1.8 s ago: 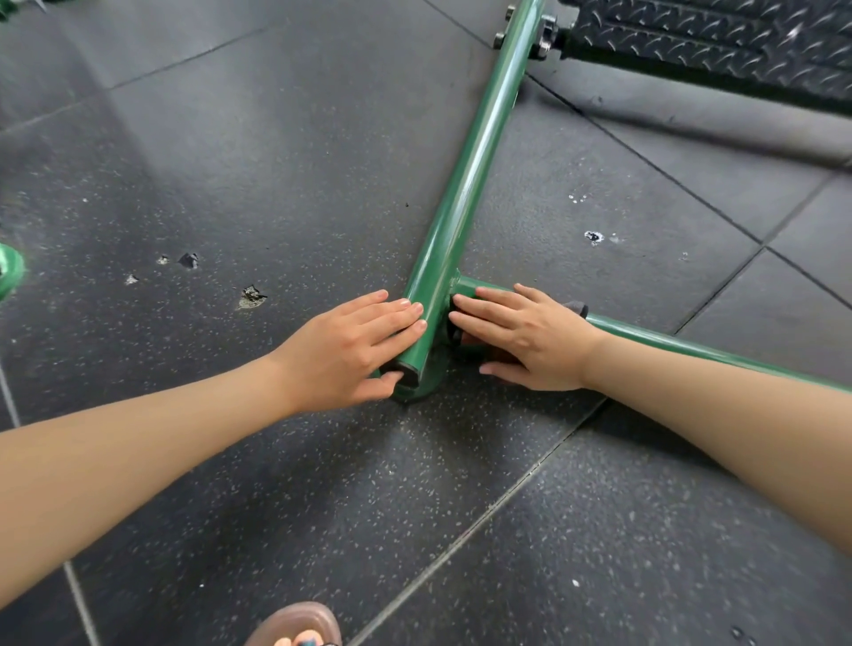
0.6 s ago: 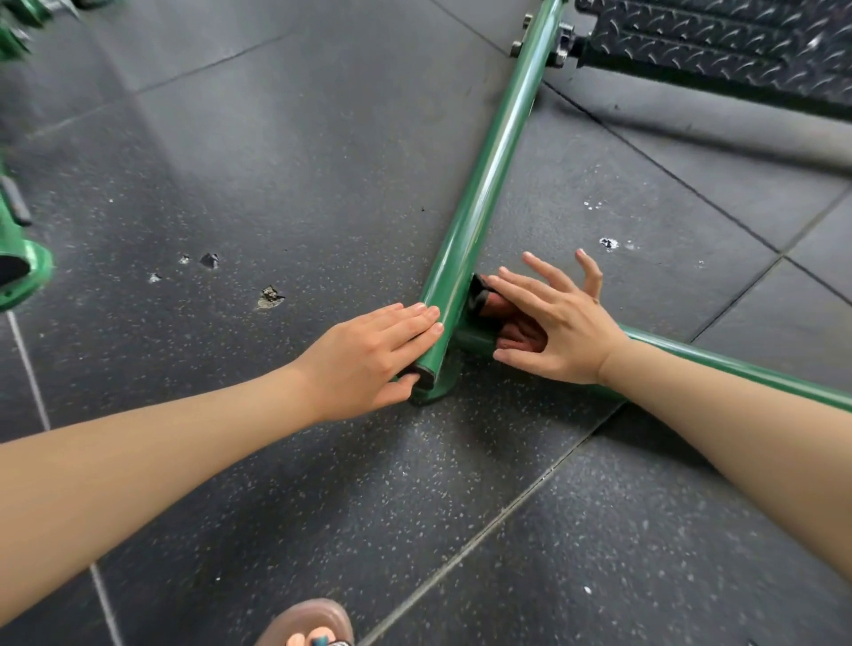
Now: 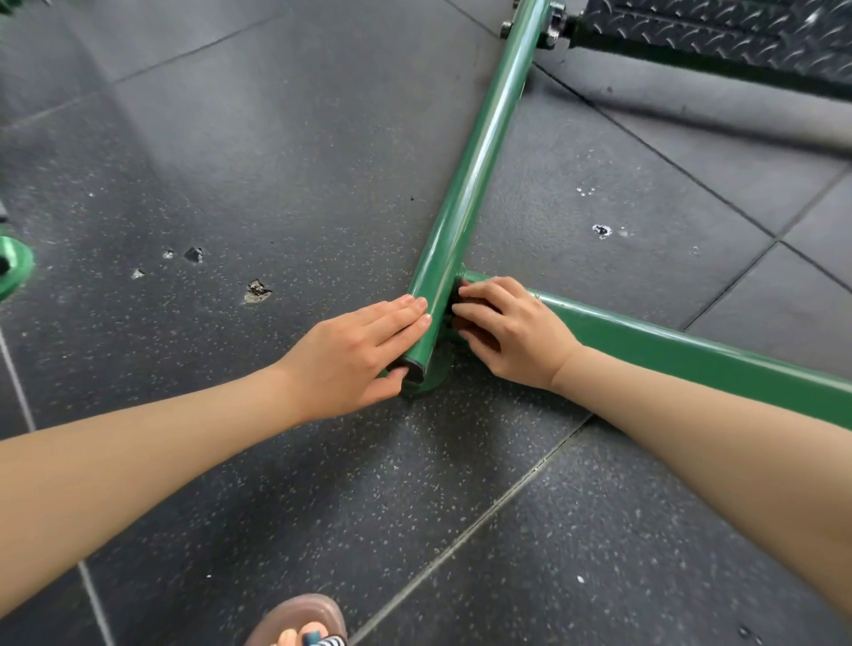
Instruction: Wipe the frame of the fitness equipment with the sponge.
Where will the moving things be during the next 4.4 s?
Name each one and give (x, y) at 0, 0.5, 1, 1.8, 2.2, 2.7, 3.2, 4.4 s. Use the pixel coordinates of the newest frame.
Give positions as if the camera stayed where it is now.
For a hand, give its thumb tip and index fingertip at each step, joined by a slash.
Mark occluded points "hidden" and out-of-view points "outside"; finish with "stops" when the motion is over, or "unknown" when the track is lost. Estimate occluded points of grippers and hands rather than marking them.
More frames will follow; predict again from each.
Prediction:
reddish-brown and black sponge: (474, 314) (471, 312) (483, 294) (696, 123) outside hidden hidden hidden
left hand: (402, 360)/(418, 309) (402, 358)/(418, 309) (404, 356)/(419, 309) (538, 165)/(564, 85) outside unknown
right hand: (463, 327)/(458, 307) (452, 321)/(459, 316) (475, 294)/(468, 271) (695, 114)/(681, 69) unknown

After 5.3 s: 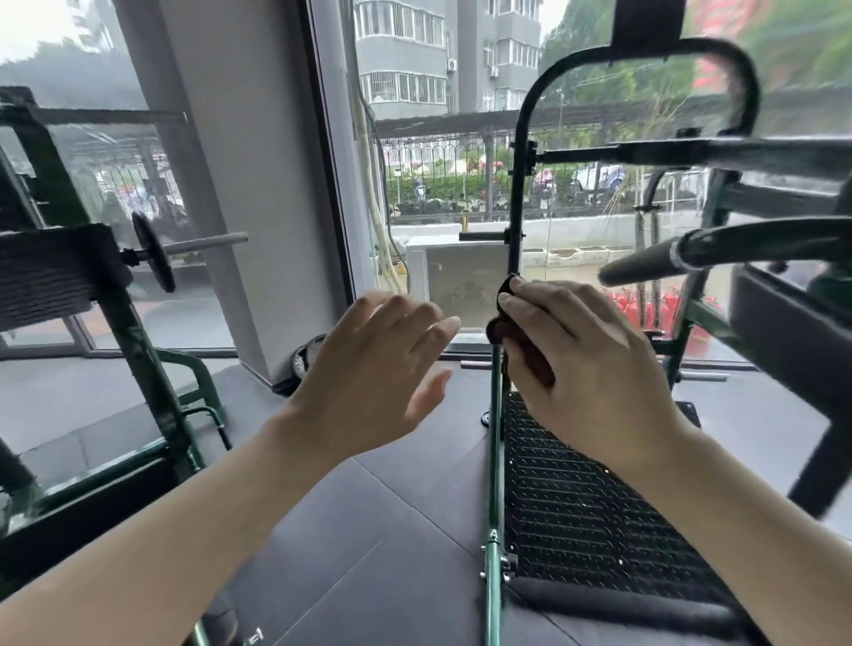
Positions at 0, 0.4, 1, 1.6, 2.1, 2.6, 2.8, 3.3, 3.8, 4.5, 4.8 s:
reddish-brown and black sponge: (522, 338) (556, 295) (513, 289) (493, 221) (529, 213) (599, 197) (618, 195) (641, 195) (677, 179) outside outside
left hand: (444, 363)/(436, 315) (494, 326)/(489, 283) (482, 297)/(477, 263) (466, 231)/(470, 204) (503, 214)/(507, 195) (575, 206)/(585, 183) (599, 205)/(613, 183) (625, 202)/(645, 180) (663, 191)/(687, 168) outside outside
right hand: (517, 334)/(516, 297) (553, 294)/(551, 263) (511, 283)/(509, 262) (492, 219)/(494, 202) (526, 212)/(533, 194) (596, 196)/(607, 180) (616, 194)/(627, 178) (641, 196)/(652, 177) (677, 178)/(691, 159) outside outside

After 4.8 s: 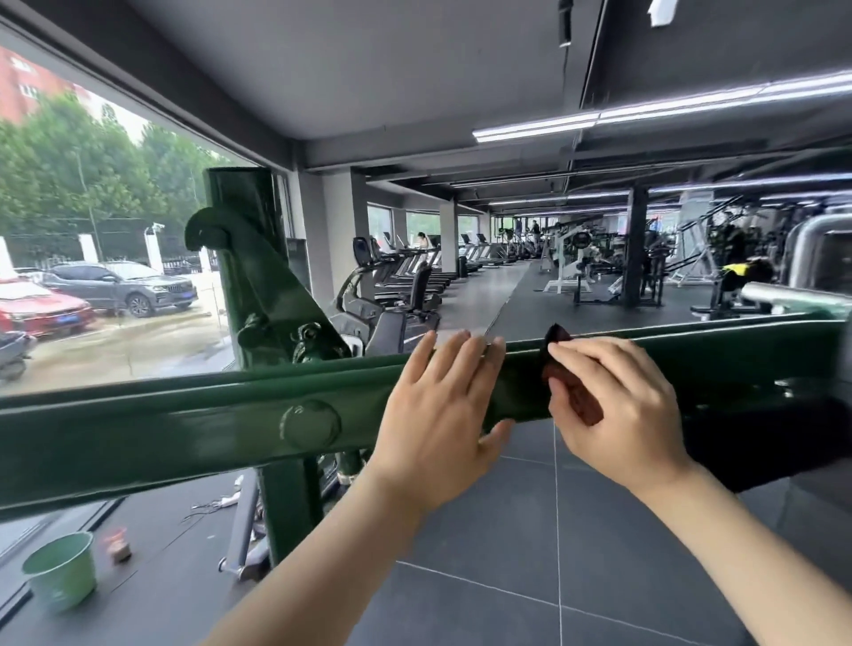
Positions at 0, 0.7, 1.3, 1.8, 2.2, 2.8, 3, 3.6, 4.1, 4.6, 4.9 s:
reddish-brown and black sponge: (571, 378) (603, 386) (574, 399) (555, 407) (540, 407) (599, 386) (568, 393) (469, 407) (476, 414) (519, 397) (504, 421)
left hand: (504, 417)/(485, 339) (509, 418)/(494, 342) (508, 414)/(493, 345) (508, 412)/(492, 345) (509, 408)/(494, 344) (510, 414)/(493, 343) (509, 416)/(493, 342) (422, 431)/(407, 350) (420, 427)/(405, 354) stops
right hand: (565, 370)/(562, 342) (589, 380)/(593, 374) (567, 381)/(564, 363) (544, 395)/(539, 387) (535, 393)/(532, 378) (596, 365)/(594, 349) (560, 376)/(562, 359) (463, 393)/(459, 373) (471, 398)/(469, 380) (513, 383)/(514, 365) (496, 400)/(493, 383)

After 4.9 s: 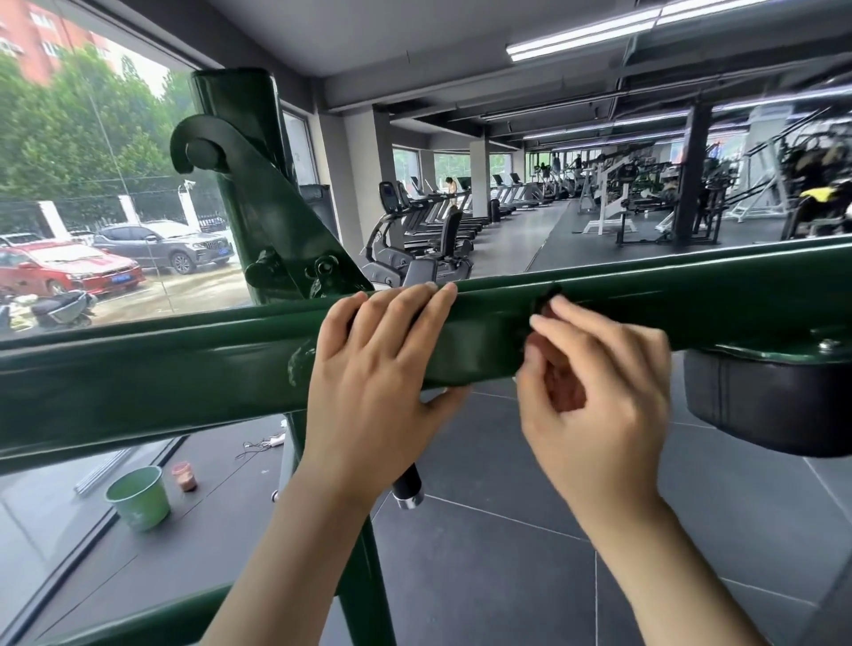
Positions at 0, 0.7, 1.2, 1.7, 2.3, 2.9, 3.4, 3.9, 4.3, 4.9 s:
reddish-brown and black sponge: (560, 365) (498, 373) (306, 401) (292, 411) (342, 355) (233, 399) (110, 404) (106, 417) outside outside
left hand: (460, 369)/(432, 284) (446, 374)/(432, 290) (269, 407)/(240, 309) (263, 402)/(243, 310) (276, 406)/(246, 309) (106, 440)/(65, 322) (79, 442)/(37, 334) (85, 445)/(38, 333) outside outside
right hand: (550, 339)/(546, 319) (485, 347)/(485, 327) (291, 379)/(289, 351) (276, 382)/(277, 362) (322, 330)/(334, 316) (227, 376)/(231, 344) (105, 384)/(113, 346) (106, 397)/(99, 360) outside outside

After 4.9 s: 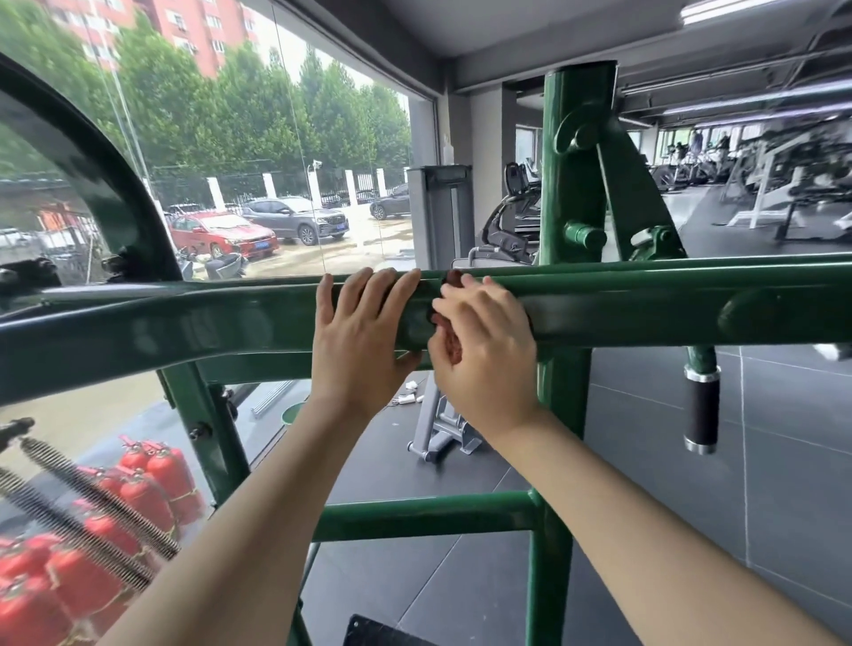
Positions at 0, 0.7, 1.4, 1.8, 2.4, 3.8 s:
reddish-brown and black sponge: (451, 328) (420, 322) (355, 316) (351, 318) (327, 335) outside
left hand: (422, 349)/(405, 273) (330, 356)/(318, 273) (331, 355)/(319, 273) (319, 356)/(305, 267) (289, 346)/(257, 276) outside
right hand: (453, 320)/(446, 305) (420, 322)/(412, 305) (360, 329)/(348, 315) (356, 331)/(343, 307) (301, 335)/(284, 319) outside

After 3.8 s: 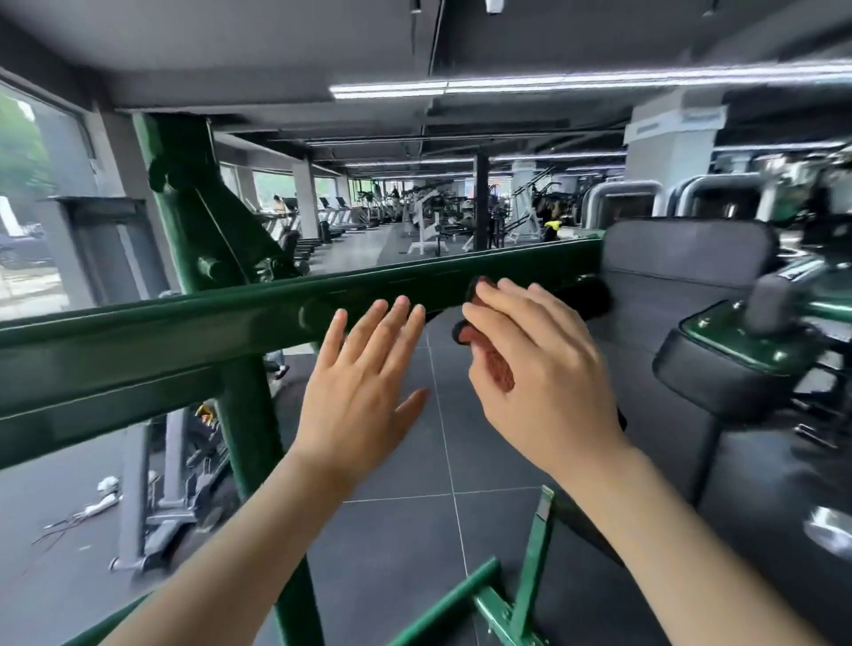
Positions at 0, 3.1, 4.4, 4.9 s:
reddish-brown and black sponge: (490, 342) hidden hidden (796, 273)
left hand: (422, 388)/(409, 305) (721, 377)/(703, 329) (794, 367)/(781, 303) (754, 341)/(727, 287)

